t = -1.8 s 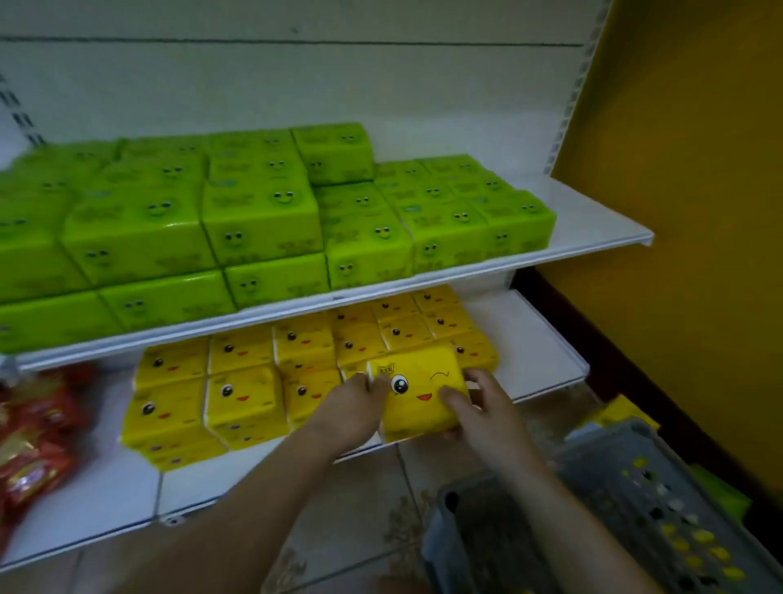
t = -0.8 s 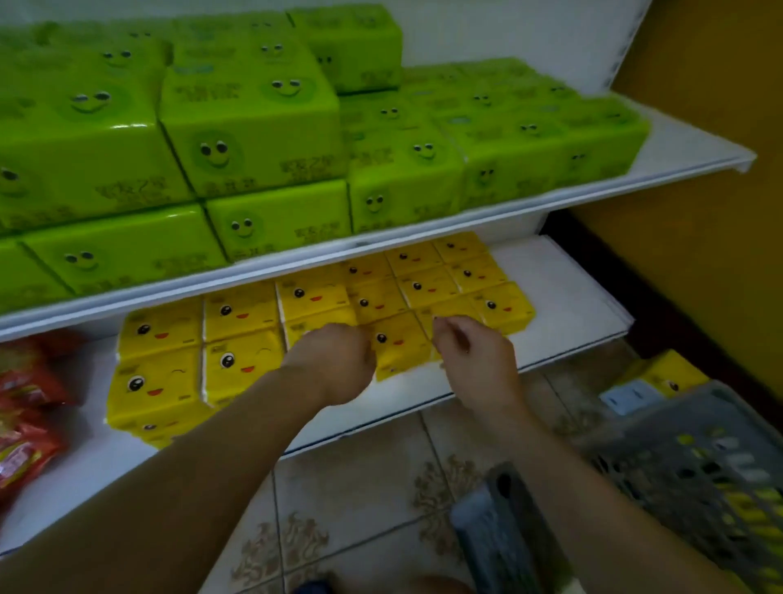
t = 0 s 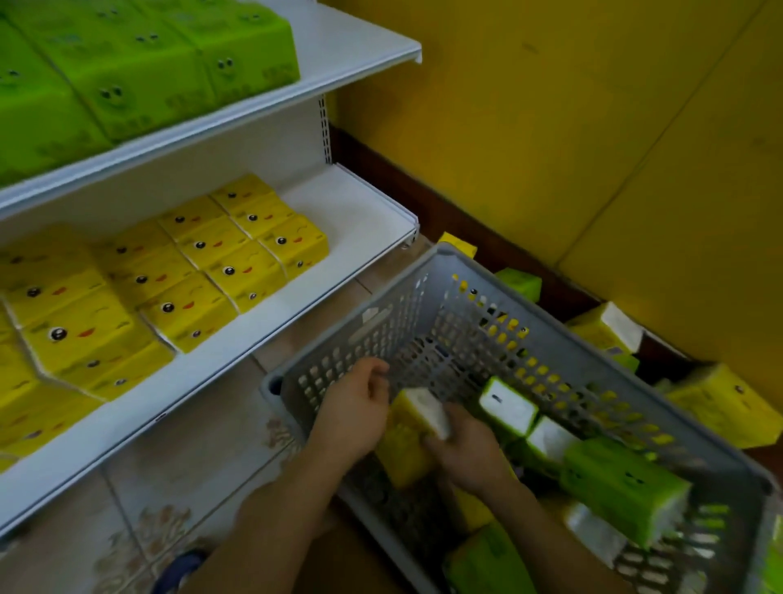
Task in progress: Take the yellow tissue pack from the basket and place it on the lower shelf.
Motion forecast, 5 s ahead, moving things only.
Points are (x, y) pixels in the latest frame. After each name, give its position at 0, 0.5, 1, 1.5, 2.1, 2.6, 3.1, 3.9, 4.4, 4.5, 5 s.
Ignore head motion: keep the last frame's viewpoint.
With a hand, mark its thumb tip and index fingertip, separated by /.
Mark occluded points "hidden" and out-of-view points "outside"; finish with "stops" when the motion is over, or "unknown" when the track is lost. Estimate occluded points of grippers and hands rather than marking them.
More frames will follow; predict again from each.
yellow tissue pack: (411, 435) (391, 346) (283, 313) (156, 264) (121, 244) (116, 241) (121, 231) stops
yellow tissue pack: (467, 502) (467, 502) (467, 502) (467, 502) (467, 502) (467, 502) (467, 502) (468, 495) (462, 406) (449, 382) (332, 363)
left hand: (382, 376)/(389, 365) (342, 297)/(359, 321) (284, 311)/(262, 276) (79, 293)/(88, 296) (91, 315)/(93, 282) (83, 309)/(81, 280) (281, 275)/(296, 272) (448, 416)/(449, 409) (434, 370)/(434, 385) (420, 356)/(417, 356) (320, 337)/(304, 342)
right hand: (421, 433)/(433, 410) (436, 381)/(418, 338) (322, 310)/(337, 275) (190, 253)/(217, 249) (167, 259)/(148, 237) (160, 247)/(134, 221) (339, 240)/(335, 230) (492, 508)/(474, 457) (477, 420)/(489, 405) (460, 421)/(475, 394) (346, 329)/(332, 306)

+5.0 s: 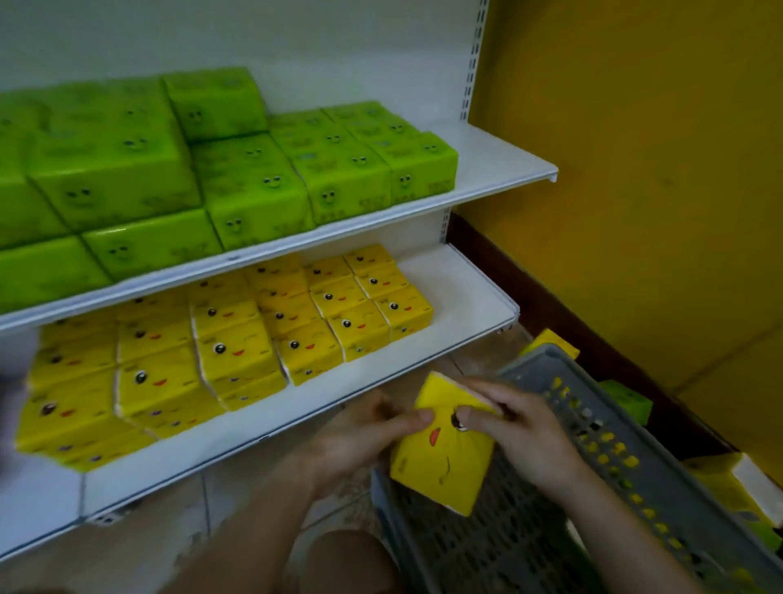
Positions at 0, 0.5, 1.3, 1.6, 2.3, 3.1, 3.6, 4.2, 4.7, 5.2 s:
yellow tissue pack: (445, 443) (302, 334) (280, 298) stops
green tissue pack: outside outside outside outside outside (559, 498) (376, 269) (185, 13) (206, 111) (214, 112)
left hand: (437, 415)/(414, 412) (301, 324)/(289, 331) (253, 347)/(250, 329) (281, 353)/(291, 331) (553, 546)/(549, 549) (508, 458)/(499, 446) (351, 302)/(326, 279) (148, 31)/(149, 104) (136, 139)/(138, 125) (385, 194)/(391, 186)
right hand: (457, 413)/(449, 388) (325, 340)/(343, 328) (307, 289)/(320, 295) (325, 289)/(326, 290) outside (585, 467)/(598, 481) (413, 288)/(415, 278) (276, 52)/(314, 55) (250, 98)/(276, 129) (432, 178)/(426, 192)

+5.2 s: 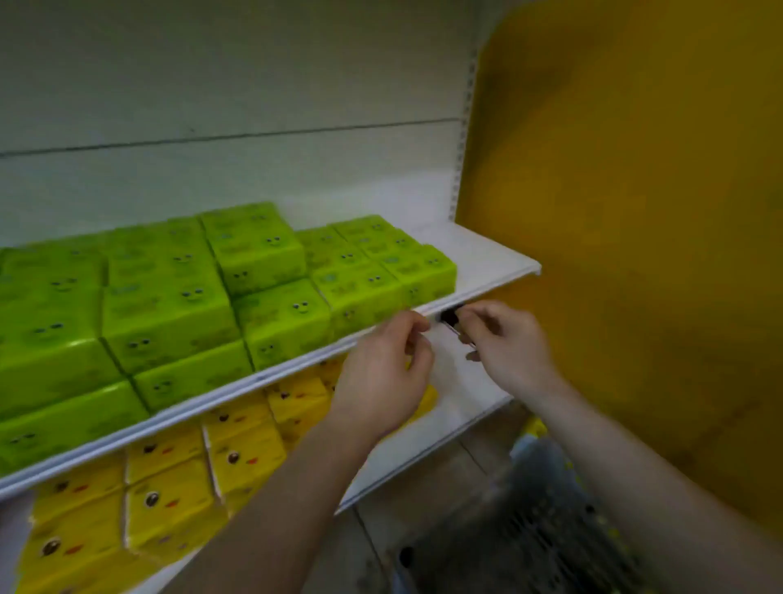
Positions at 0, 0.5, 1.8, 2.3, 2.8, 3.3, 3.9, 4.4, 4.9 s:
green tissue pack: hidden outside (490, 448) (324, 282) (285, 291) stops
green tissue pack: outside outside outside outside outside outside outside outside (538, 427)
left hand: (425, 336)/(429, 326) outside/(610, 589) (472, 422)/(478, 390) (240, 314)/(232, 300) (245, 311)/(240, 290) (562, 465)/(559, 447) outside (672, 582)/(646, 557) (477, 412)/(442, 401)
right hand: (460, 313)/(455, 324) outside (522, 429)/(505, 392) (351, 270)/(354, 270) (325, 260)/(335, 284) (594, 452)/(585, 443) outside outside (528, 478)/(567, 356)

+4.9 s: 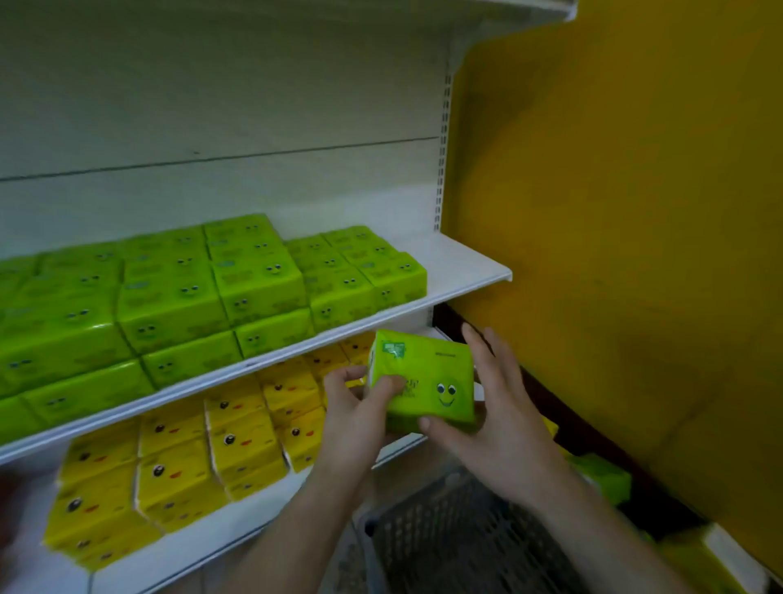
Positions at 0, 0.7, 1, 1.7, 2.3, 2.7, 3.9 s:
green tissue pack: (423, 380) (294, 208) (280, 215) (292, 223) stops
green tissue pack: hidden hidden hidden hidden outside (572, 593) (348, 241)
left hand: (396, 376)/(372, 369) (252, 240)/(248, 230) (254, 250)/(252, 241) (405, 299)/(410, 293) outside/(552, 582) (539, 554)/(532, 571) (281, 240)/(272, 242)
right hand: (421, 422)/(458, 327) (321, 248)/(308, 191) (312, 242)/(286, 213) (434, 292)/(430, 279) outside outside (353, 275)/(357, 223)

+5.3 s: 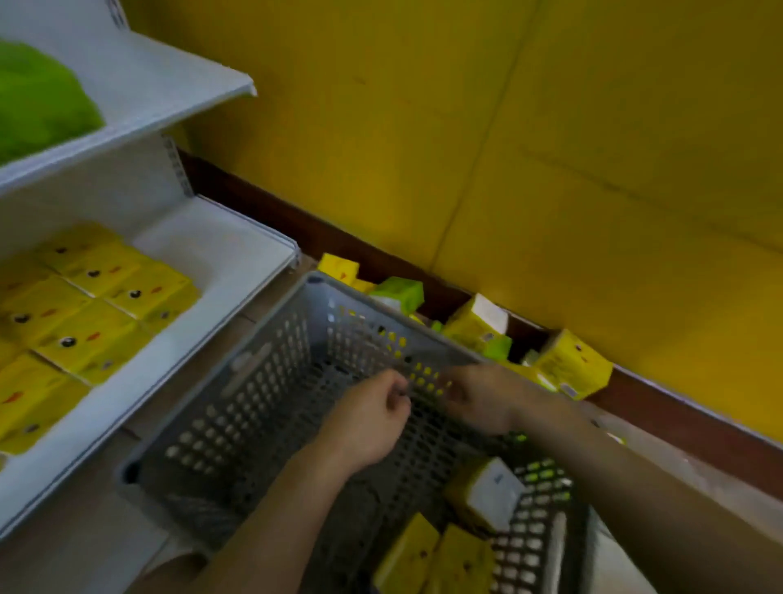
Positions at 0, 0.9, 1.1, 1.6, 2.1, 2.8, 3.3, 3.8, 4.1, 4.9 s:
yellow tissue pack: (485, 494) (403, 425) (349, 401) (83, 359) outside outside stops
yellow tissue pack: (407, 557) (407, 557) (407, 557) (407, 557) (407, 557) (407, 557) (407, 557) (392, 484) (390, 423) (99, 289)
left hand: (407, 396)/(408, 384) (394, 412)/(366, 366) (330, 368)/(326, 358) (67, 335)/(32, 354) outside outside (344, 446)/(340, 450) (384, 460)/(370, 456) (362, 408)/(362, 386) (13, 317)/(28, 317)
right hand: (442, 398)/(443, 395) (436, 385)/(418, 412) (399, 348)/(363, 378) (160, 359)/(170, 369) (8, 341)/(47, 331) (32, 325)/(42, 338) (381, 501)/(398, 464) (375, 509)/(402, 478) (406, 404)/(394, 417) (119, 276)/(133, 263)

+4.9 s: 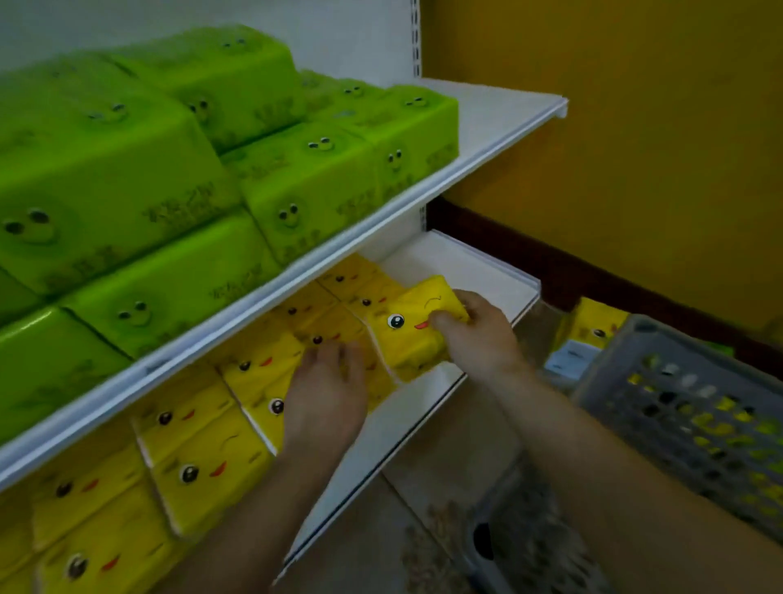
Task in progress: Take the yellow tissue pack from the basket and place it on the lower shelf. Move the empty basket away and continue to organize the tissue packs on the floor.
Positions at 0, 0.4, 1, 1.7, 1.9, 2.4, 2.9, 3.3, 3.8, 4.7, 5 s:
yellow tissue pack: (416, 325) (322, 303) (312, 300) hidden hidden hidden (311, 299) stops
yellow tissue pack: outside outside outside outside outside outside (691, 443) (498, 372) (368, 318) (324, 318) (319, 318)
left hand: (345, 346)/(345, 344) (311, 365)/(293, 334) (298, 345)/(284, 327) outside/(778, 587) outside outside (630, 427)/(620, 397) (486, 340)/(452, 321) (322, 336)/(321, 354) (319, 345)/(304, 337) (423, 359)/(422, 348)
right hand: (431, 313)/(435, 298) (329, 295)/(353, 274) (320, 300)/(318, 279) outside outside outside (748, 459)/(762, 426) (509, 340)/(492, 326) (381, 287)/(393, 284) (344, 301)/(363, 277) (428, 312)/(434, 289)

